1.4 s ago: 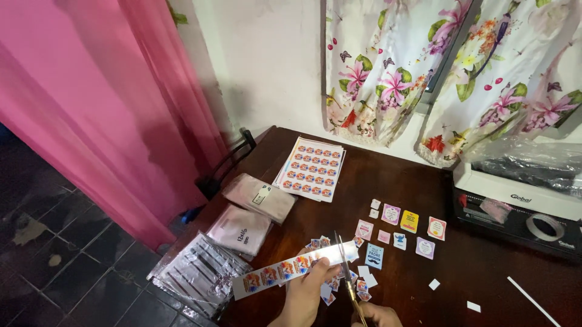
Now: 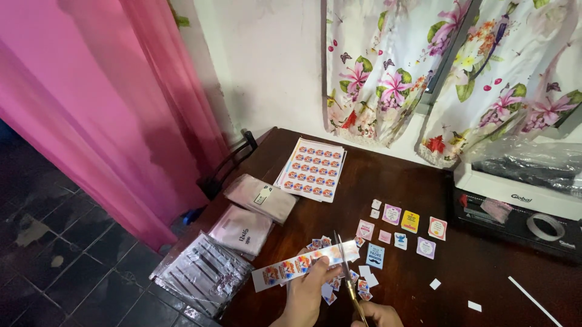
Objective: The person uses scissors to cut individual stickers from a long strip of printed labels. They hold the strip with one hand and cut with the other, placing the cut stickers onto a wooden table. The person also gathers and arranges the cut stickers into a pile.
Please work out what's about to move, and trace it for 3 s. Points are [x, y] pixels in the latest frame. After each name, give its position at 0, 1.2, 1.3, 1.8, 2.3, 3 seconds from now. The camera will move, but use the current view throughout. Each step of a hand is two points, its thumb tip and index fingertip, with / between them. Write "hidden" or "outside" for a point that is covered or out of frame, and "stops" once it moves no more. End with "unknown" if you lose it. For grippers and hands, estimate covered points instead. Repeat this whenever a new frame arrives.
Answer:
strip of printed stickers: [305, 265] [316, 263] [316, 262] [309, 262] [316, 264] [315, 265]

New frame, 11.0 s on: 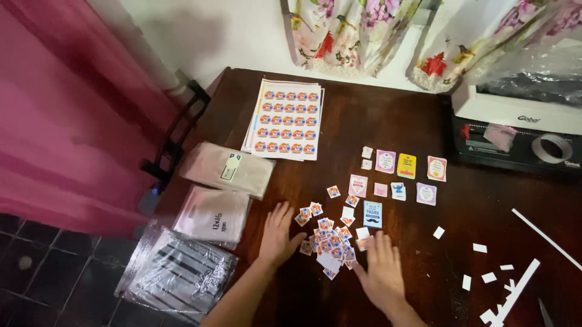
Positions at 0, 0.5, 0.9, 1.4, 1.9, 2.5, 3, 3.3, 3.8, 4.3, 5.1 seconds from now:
stack of cut stickers: [331, 245] [329, 247] [332, 246] [331, 249] [325, 236] [332, 226] [347, 227] [353, 229] [343, 236] [338, 237] [331, 263]
left hand: [307, 236]/[289, 207] [316, 278]/[318, 261] [320, 267]/[323, 260] [324, 272]/[322, 263] [323, 269]/[323, 251] [321, 248]/[311, 231] [338, 256]/[329, 244] [335, 259]/[329, 257] [332, 261]/[326, 256] [321, 256]/[321, 251] [321, 275]/[315, 250]
right hand: [359, 260]/[379, 231] [352, 257]/[350, 237] [355, 254]/[359, 246] [365, 250]/[373, 246] [326, 243]/[338, 227] [336, 232]/[339, 227] [347, 233]/[350, 227] [353, 234]/[355, 229] [342, 243]/[343, 233] [339, 246]/[338, 236] [335, 266]/[336, 254]

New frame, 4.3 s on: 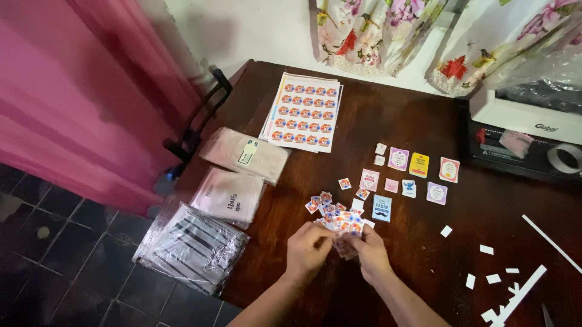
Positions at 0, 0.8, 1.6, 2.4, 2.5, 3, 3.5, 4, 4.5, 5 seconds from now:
stack of cut stickers: [346, 227] [337, 253] [343, 252] [337, 248] [334, 250] [325, 247] [314, 272] [325, 273] [314, 267] [313, 267]
left hand: [329, 239]/[330, 234] [327, 261]/[323, 237] [336, 254]/[334, 234] [324, 237]/[332, 237] [321, 236]/[329, 237] [328, 238]/[328, 239] [321, 278]/[318, 265] [329, 279]/[329, 265] [318, 273]/[318, 258] [317, 274]/[316, 258]
right hand: [347, 235]/[346, 227] [341, 254]/[343, 243] [346, 255]/[345, 241] [332, 258]/[336, 237] [335, 260]/[340, 236] [344, 270]/[346, 251] [336, 272]/[343, 257] [385, 281]/[385, 265] [385, 281]/[389, 269] [383, 278]/[391, 269]

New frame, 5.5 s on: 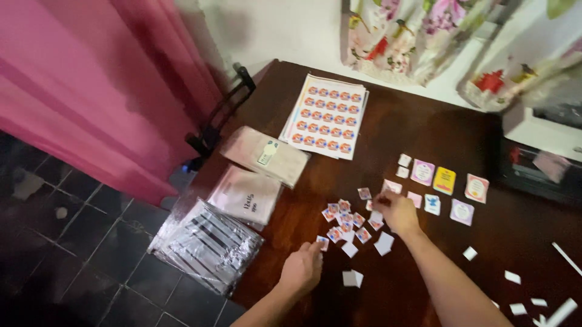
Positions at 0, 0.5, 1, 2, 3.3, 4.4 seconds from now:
small bunch of cut stickers: [344, 220] [338, 207] [346, 214] [346, 201] [386, 220] [373, 176]
left hand: [319, 259]/[320, 247] [329, 245]/[334, 223] [322, 240]/[325, 219] [312, 252]/[315, 234] [345, 242]/[355, 223] [345, 202]/[352, 192]
right hand: [375, 205]/[376, 203] [341, 201]/[344, 197] [348, 213]/[350, 210] [347, 205]/[350, 197] [386, 226]/[392, 219] [372, 178]/[376, 173]

